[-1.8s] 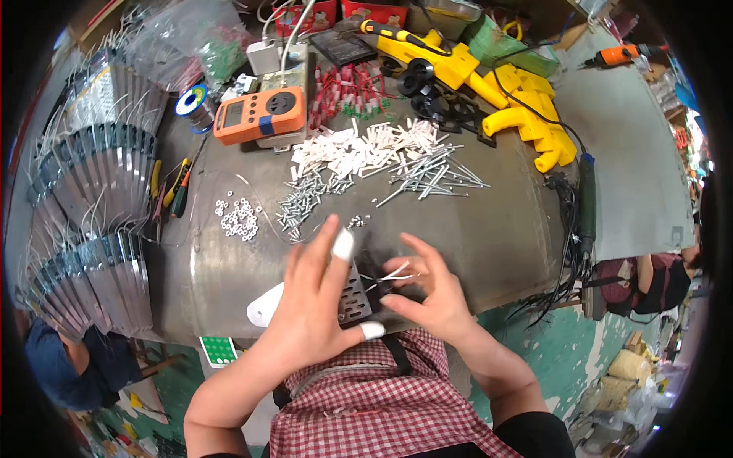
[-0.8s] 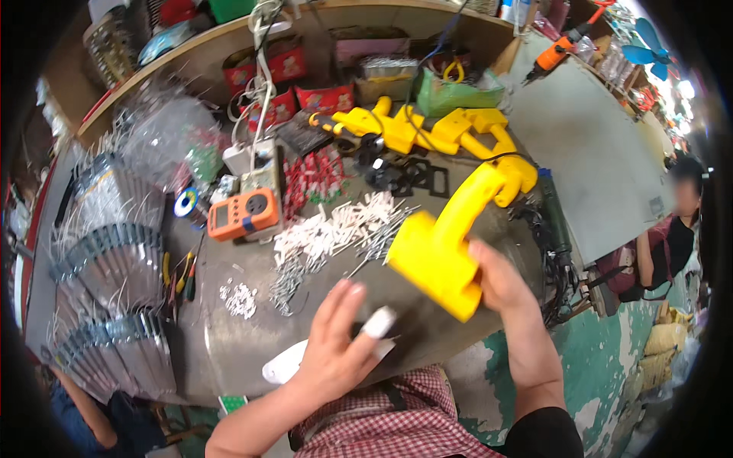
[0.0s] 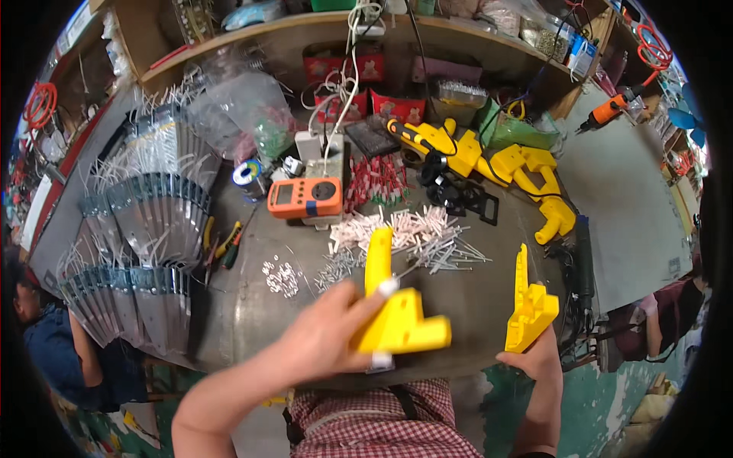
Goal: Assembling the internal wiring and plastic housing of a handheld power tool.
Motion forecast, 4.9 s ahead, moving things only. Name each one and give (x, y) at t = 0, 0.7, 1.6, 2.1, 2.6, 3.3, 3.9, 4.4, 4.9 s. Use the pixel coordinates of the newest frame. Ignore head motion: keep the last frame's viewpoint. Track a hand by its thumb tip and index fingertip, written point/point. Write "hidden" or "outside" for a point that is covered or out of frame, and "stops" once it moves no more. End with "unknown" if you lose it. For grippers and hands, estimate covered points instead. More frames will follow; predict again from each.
metal heating plate with perforated bracket and white leads: (352, 353) (352, 353) (352, 353) (352, 353) (352, 353) (352, 353) (340, 355) (340, 352) (333, 354)
yellow housing half with round hole: (395, 319) (287, 308) (311, 318) (310, 303) (310, 307) (340, 308) (428, 335) (421, 333) (415, 338)
yellow housing half, plain cover: (529, 314) (405, 185) stops
long silver screws: hidden (425, 257) (332, 294) (347, 301) (368, 311) (387, 300) hidden hidden hidden
left hand: (380, 358)/(389, 283) (302, 331)/(286, 298) (325, 333)/(310, 296) (338, 322)/(329, 267) (324, 329)/(336, 288) (350, 333)/(328, 295) (401, 376)/(391, 312) (398, 375)/(385, 307) (397, 380)/(391, 312)
right hand: (493, 364)/(521, 301) (435, 267)/(441, 259) (364, 303)/(345, 286) (357, 306)/(334, 300) (397, 306)/(375, 262) (399, 313)/(396, 294) (456, 354)/(446, 319) (465, 342)/(445, 312) (444, 356)/(444, 319)

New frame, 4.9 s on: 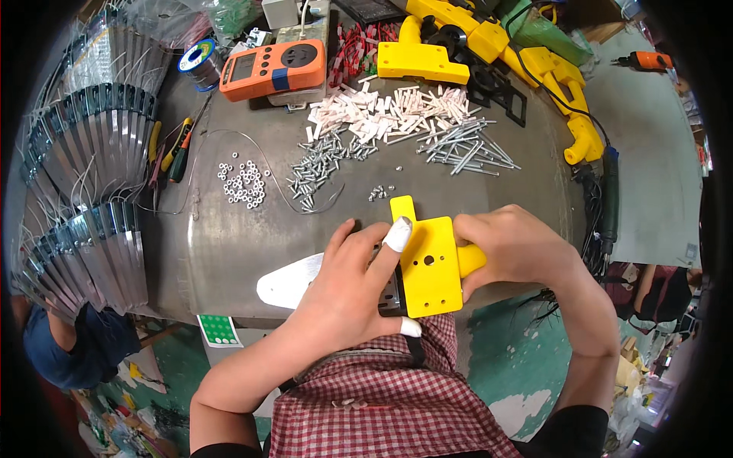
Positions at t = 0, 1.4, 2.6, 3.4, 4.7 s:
metal heating plate with perforated bracket and white leads: (323, 284) (294, 280) (304, 284) (298, 285) (291, 275)
black plastic spacer plate: hidden (355, 292) (357, 283) (360, 282) (348, 266)
yellow housing half with round hole: (433, 264) (393, 277) (392, 271) (395, 274) (385, 267)
dark green electric screwdriver: (609, 197) (537, 233) (514, 237) (521, 237) (534, 274)
left hand: (405, 316)/(404, 228) (374, 329)/(370, 246) (291, 263)/(286, 249) (333, 270)/(329, 260) (353, 295)/(334, 217)
right hand: (465, 288)/(470, 240) (571, 216)/(550, 195) (560, 222)/(542, 197) (567, 228)/(550, 203) (579, 266)/(563, 233)

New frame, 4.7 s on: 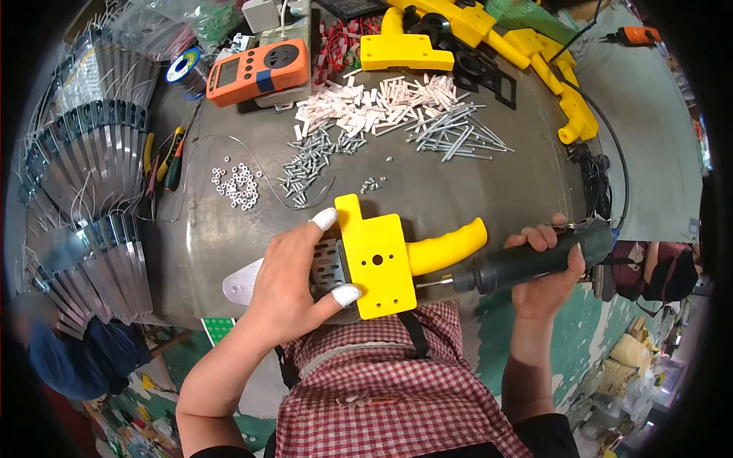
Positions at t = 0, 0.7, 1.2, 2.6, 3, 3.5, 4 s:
black plastic spacer plate: (345, 262) (351, 266) (355, 268) (353, 267) (359, 264) (360, 265) (353, 268)
dark green electric screwdriver: (533, 260) (531, 270) (520, 267) (515, 263) (524, 266) (521, 268) (615, 199)
left hand: (351, 291)/(326, 214) (349, 287)/(322, 211) (232, 220)/(228, 202) (336, 305)/(329, 314) (339, 306)/(331, 298) (345, 309)/(340, 303) (318, 314)/(311, 292)
right hand: (579, 249)/(560, 216) (576, 265)/(560, 227) (565, 257)/(551, 224) (557, 244)/(541, 224) (566, 250)/(552, 228) (563, 253)/(548, 232) (631, 168)/(614, 174)

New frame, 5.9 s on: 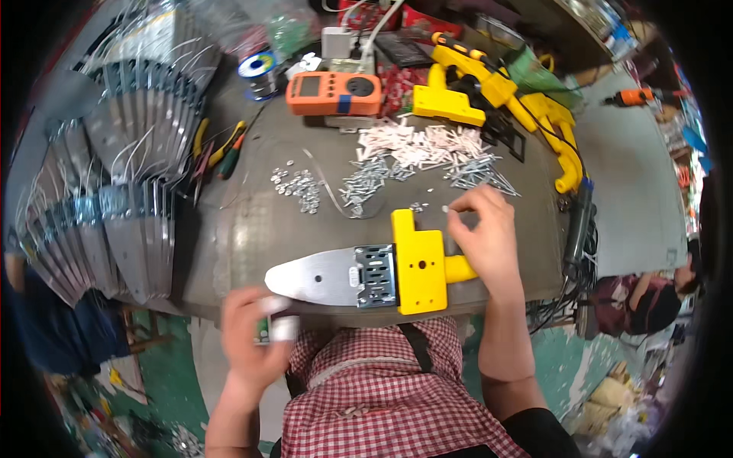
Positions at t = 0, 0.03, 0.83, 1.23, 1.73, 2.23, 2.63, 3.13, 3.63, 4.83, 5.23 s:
metal heating plate with perforated bracket and white leads: (334, 277) (334, 277) (333, 281) (332, 262) (324, 262) (327, 264) (328, 261) (325, 261) (324, 262) (321, 263) (329, 264)
indicator lights with red and black wires: hidden hidden hidden hidden hidden hidden hidden (424, 103) (412, 94) (469, 181) (449, 215)
left hand: (281, 323)/(269, 298) (311, 316)/(304, 285) (327, 297)/(337, 250) (356, 293)/(361, 273) (395, 256)/(417, 231) (395, 235)/(378, 178) (408, 259)/(416, 213) (413, 261)/(423, 227) (412, 261)/(422, 232) (399, 246)/(411, 223) (437, 222)/(432, 200)
right hand: (447, 220)/(452, 215) (451, 219)/(456, 216) (477, 290)/(475, 269) (453, 284)/(461, 274) (437, 278)/(446, 267) (444, 289)/(444, 276) (412, 90)/(414, 88) (431, 108)/(431, 97) (416, 84)/(419, 80) (481, 203)/(481, 198) (463, 233)/(462, 225)

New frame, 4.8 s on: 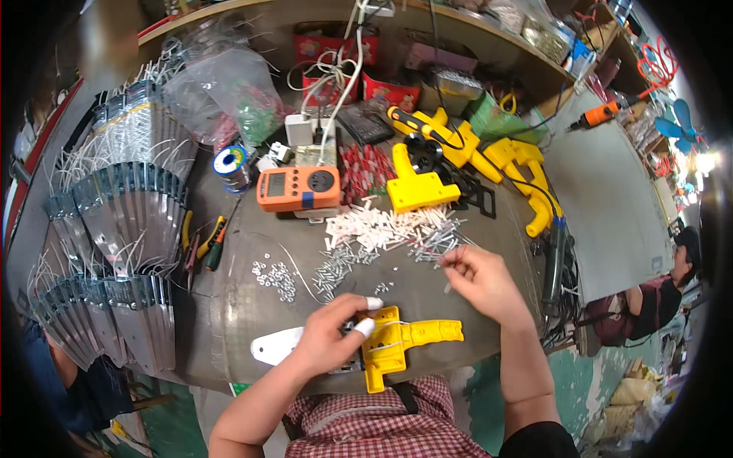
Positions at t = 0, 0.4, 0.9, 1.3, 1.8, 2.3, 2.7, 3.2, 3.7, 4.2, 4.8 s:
indicator lights with red and black wires: (429, 255) (414, 290) (439, 297) (429, 333) (458, 315) (482, 298) (427, 309) (392, 319) (388, 327) (385, 327) (406, 310)
left hand: (368, 325)/(376, 304) (401, 300)/(396, 279) (428, 299)/(432, 286) (399, 343)/(417, 323) (338, 448)/(341, 443) (381, 355)/(396, 320) (376, 356)/(389, 335) (353, 355)/(359, 333) (354, 348)/(359, 334) (349, 351)/(347, 318) (347, 344)/(340, 310)
right hand: (443, 275)/(443, 269) (430, 303)/(429, 295) (430, 307)/(428, 301) (442, 339)/(441, 334) (446, 409)/(444, 403) (458, 314)/(453, 311) (406, 319)/(403, 313) (397, 322)/(396, 316) (408, 329)/(402, 319) (409, 325)/(398, 319) (391, 319)/(391, 311)

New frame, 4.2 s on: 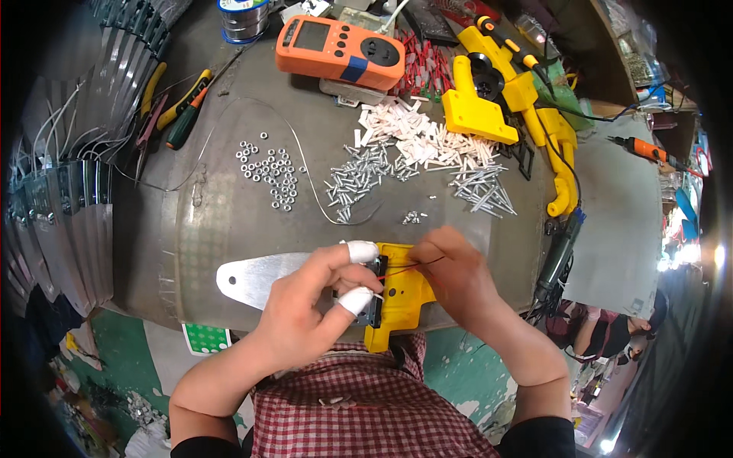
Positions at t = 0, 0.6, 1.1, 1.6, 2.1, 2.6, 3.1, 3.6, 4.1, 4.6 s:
metal heating plate with perforated bracket and white leads: (289, 279) (282, 279) (282, 280) (280, 279) (261, 304) (283, 313) (282, 308) (286, 315) (292, 313) (297, 312)
black plastic spacer plate: (379, 290) (377, 291) (379, 290) (377, 288) hidden hidden hidden hidden hidden (368, 308)
yellow housing half with round hole: (401, 291) (400, 294) (402, 294) (402, 293) (402, 313) (393, 344) (391, 347) (391, 347) (404, 330) (403, 309)
indicator lights with red and black wires: (403, 268) (435, 253) (392, 256) (383, 305) (371, 361) (352, 398) (333, 415) (340, 421) (365, 334) (382, 263)
left hand: (356, 296)/(363, 250) (356, 287)/(357, 237) (359, 292)/(363, 241) (364, 292)/(354, 229) (370, 330)/(371, 289) (374, 369)/(387, 340) (363, 365)/(376, 354) (379, 374)/(386, 351) (394, 323)/(404, 279) (368, 268)/(376, 254)
right hand: (423, 269)/(414, 258) (414, 260)/(416, 249) (405, 260)/(412, 252) (396, 257)/(402, 246) (467, 337)/(466, 315) (444, 365)/(445, 345) (444, 372)/(440, 350) (445, 373)/(439, 347) (457, 333)/(447, 311) (415, 293)/(417, 287)

